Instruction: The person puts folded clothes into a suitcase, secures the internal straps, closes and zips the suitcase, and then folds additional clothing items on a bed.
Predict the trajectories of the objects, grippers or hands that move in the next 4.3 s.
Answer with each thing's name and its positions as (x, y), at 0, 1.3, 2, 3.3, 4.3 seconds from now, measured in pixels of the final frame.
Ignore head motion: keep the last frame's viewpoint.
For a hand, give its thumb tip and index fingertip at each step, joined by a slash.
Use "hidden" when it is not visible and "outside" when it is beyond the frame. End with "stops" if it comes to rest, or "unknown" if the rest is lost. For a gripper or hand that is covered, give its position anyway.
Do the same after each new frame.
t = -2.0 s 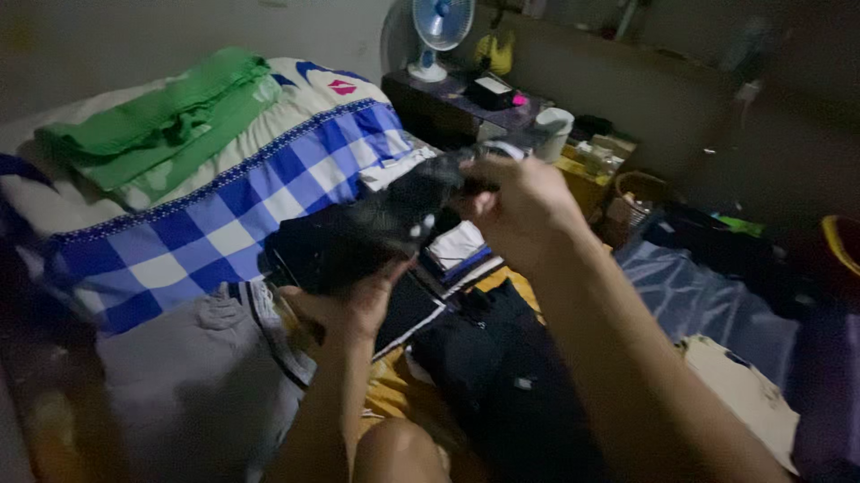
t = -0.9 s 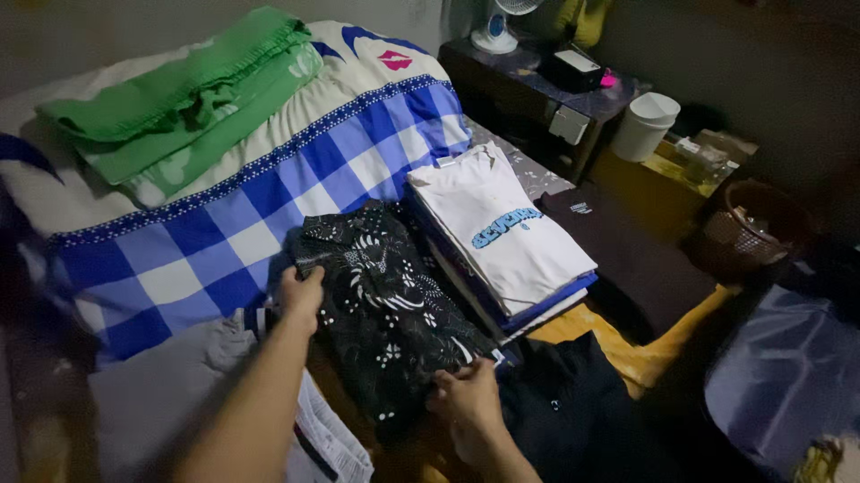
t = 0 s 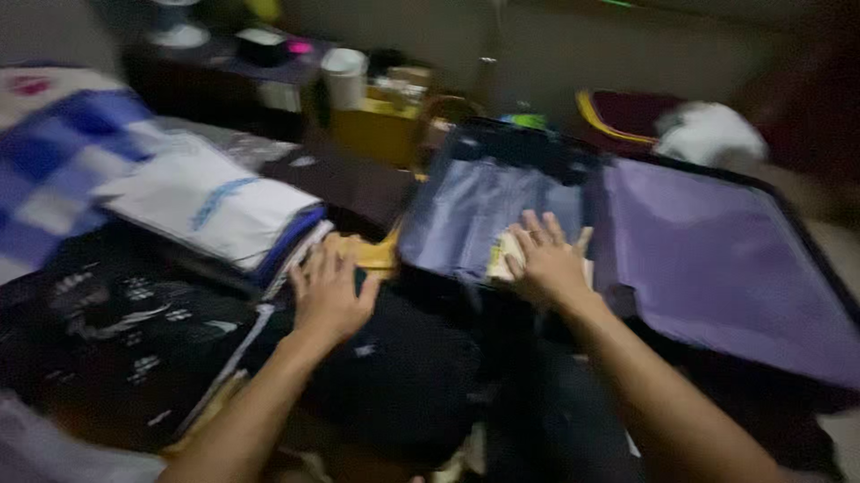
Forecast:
beige folded shirt: (524, 259) (535, 237) (547, 260) (213, 195) (220, 202)
left hand: (373, 281)/(350, 237) (531, 212)/(540, 210) (512, 253)/(523, 252) (142, 188)/(98, 204) (412, 242)/(403, 218)
right hand: (510, 258)/(516, 225) (585, 303)/(595, 285) (604, 240)/(622, 226) (253, 185)/(250, 172) (505, 248)/(523, 211)

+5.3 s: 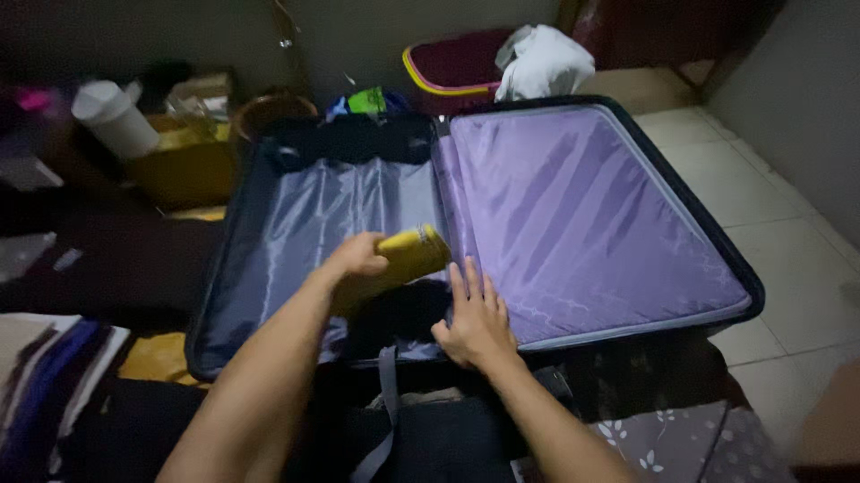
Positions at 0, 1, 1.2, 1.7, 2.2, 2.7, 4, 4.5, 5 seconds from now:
yellow folded shirt: (399, 262) (343, 316) (344, 326) (321, 313) (162, 312) outside outside stops
gray suitcase strap: (387, 402) (387, 402) (387, 402) (387, 402) (387, 402) (387, 402) (387, 402) (387, 402) (332, 289)
left hand: (380, 263)/(387, 251) (288, 345)/(311, 305) (273, 355)/(296, 318) (264, 352)/(296, 346) outside/(35, 463) outside (214, 334)/(207, 306) (286, 379)/(301, 340) (334, 256)/(316, 268)
right hand: (438, 326)/(457, 262) (376, 326)/(377, 321) (369, 341)/(378, 321) (238, 304)/(241, 297) outside outside (382, 283)/(392, 242) (461, 314)/(479, 263) (465, 312)/(482, 261)

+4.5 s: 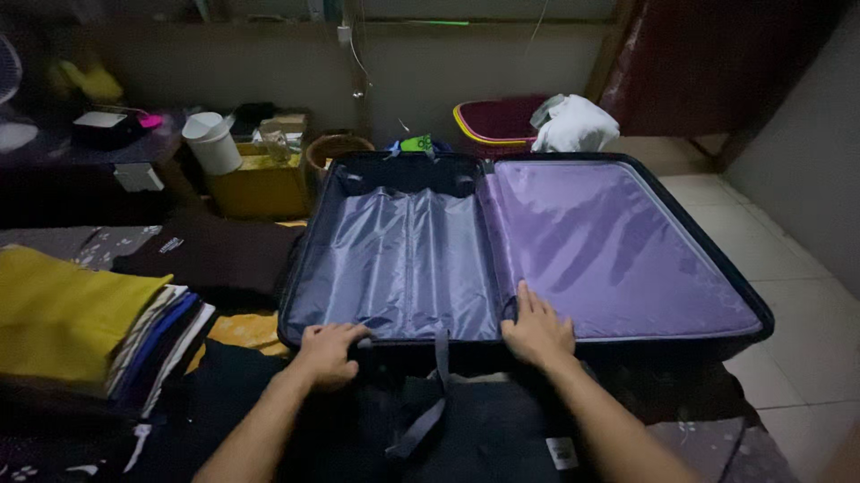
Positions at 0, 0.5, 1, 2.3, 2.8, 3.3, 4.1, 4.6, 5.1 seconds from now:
gray suitcase strap: (433, 402) (415, 282) (392, 295) (364, 267) (364, 267) (389, 275) (402, 270) (402, 258) (423, 261)
gray suitcase strap: hidden hidden hidden (420, 146) (407, 143) (418, 185) (406, 191) (415, 183) (415, 183)
left hand: (353, 366)/(367, 335) (414, 257)/(395, 268) (383, 269)/(392, 265) (346, 266)/(358, 246) (339, 275)/(357, 251) (387, 260)/(398, 264) (395, 250)/(400, 237) (379, 235)/(386, 232) (412, 257)/(414, 259)
right hand: (509, 323)/(526, 282) (514, 321)/(529, 280) (511, 321)/(527, 278) (426, 151)/(439, 137) (410, 143)/(413, 131) (428, 219)/(434, 200) (423, 239)/(410, 235) (417, 285)/(428, 283) (418, 259)/(429, 266)

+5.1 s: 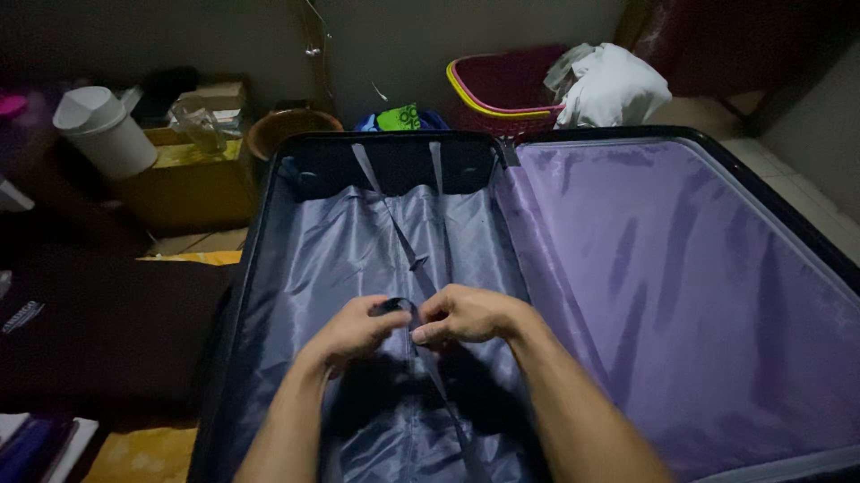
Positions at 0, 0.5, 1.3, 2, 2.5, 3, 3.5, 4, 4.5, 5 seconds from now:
gray suitcase strap: (423, 349) (426, 357) (427, 344) (430, 358) (401, 316) (413, 326) (416, 330) stops
gray suitcase strap: (411, 255) (411, 255) (403, 203) (377, 219) (369, 219) (380, 241) (379, 244) (380, 242) (376, 247) (388, 242)
left hand: (404, 325)/(407, 324) (416, 314)/(423, 358) (418, 325)/(420, 319) (429, 332)/(432, 331) (392, 276)/(383, 259) (406, 284)/(371, 263) (408, 284)/(378, 261) (408, 289)/(381, 260) (403, 285)/(368, 257) (413, 301)/(385, 253)
right hand: (415, 340)/(431, 347) (423, 338)/(422, 332) (413, 211)/(414, 209) (392, 248)/(399, 233) (410, 252)/(407, 249) (407, 259)/(401, 261) (405, 262)/(402, 264) (405, 258)/(400, 261) (401, 269)/(398, 272) (403, 262)/(398, 268)

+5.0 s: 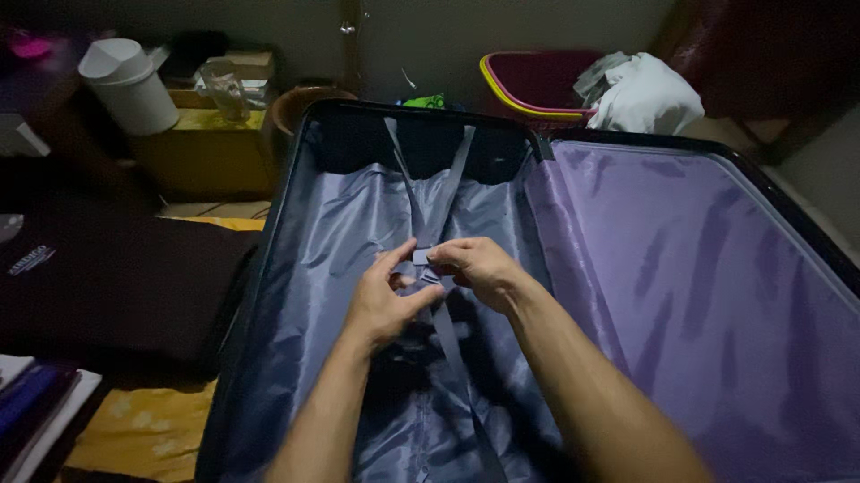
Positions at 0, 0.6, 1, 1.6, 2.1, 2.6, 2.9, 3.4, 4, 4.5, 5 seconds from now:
gray suitcase strap: (443, 329) (441, 319) (428, 315) (437, 308) (435, 307) (440, 314) (447, 320) (452, 314) (448, 304) (456, 302) (502, 306)
gray suitcase strap: (429, 228) (431, 218) (424, 218) (426, 220) (423, 214) (431, 213) (434, 199) (435, 207) (434, 204) (432, 212) (443, 209)
left hand: (439, 294)/(414, 241) (437, 276)/(407, 223) (433, 271)/(408, 226) (424, 265)/(406, 230) (425, 262)/(411, 237) (430, 272)/(411, 260) (412, 267)/(412, 264) (411, 263)/(417, 264) (410, 260)/(415, 260) (408, 259)/(409, 260) (429, 264)/(428, 263)
right hand: (431, 252)/(423, 259) (437, 240)/(433, 247) (433, 238)/(430, 246) (429, 248)/(423, 253) (428, 239)/(428, 230) (433, 233)/(430, 232) (445, 219)/(443, 229) (440, 231)/(425, 225) (440, 229)/(428, 225) (431, 240)/(417, 238) (443, 225)/(438, 233)

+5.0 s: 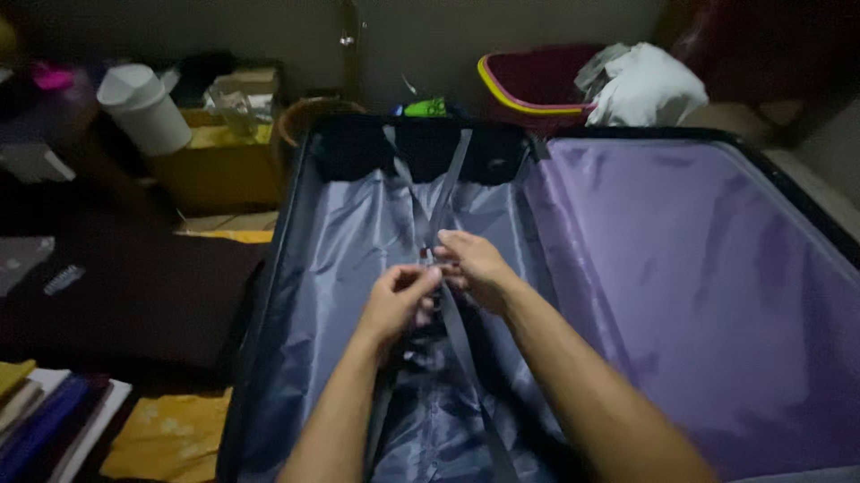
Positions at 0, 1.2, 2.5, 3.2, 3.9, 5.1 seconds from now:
blue hard-shell suitcase: (558, 295) (558, 295) (547, 299) (529, 293) (484, 289) (503, 294)
gray suitcase strap: (431, 221) outside outside outside hidden hidden
left hand: (428, 270)/(428, 269) (394, 460)/(386, 419) (234, 454)/(259, 418) (132, 458)/(151, 430) unknown
right hand: (441, 231)/(437, 239) outside (750, 439)/(744, 434) (778, 443)/(739, 416) (548, 468)/(540, 445) outside/(763, 435)

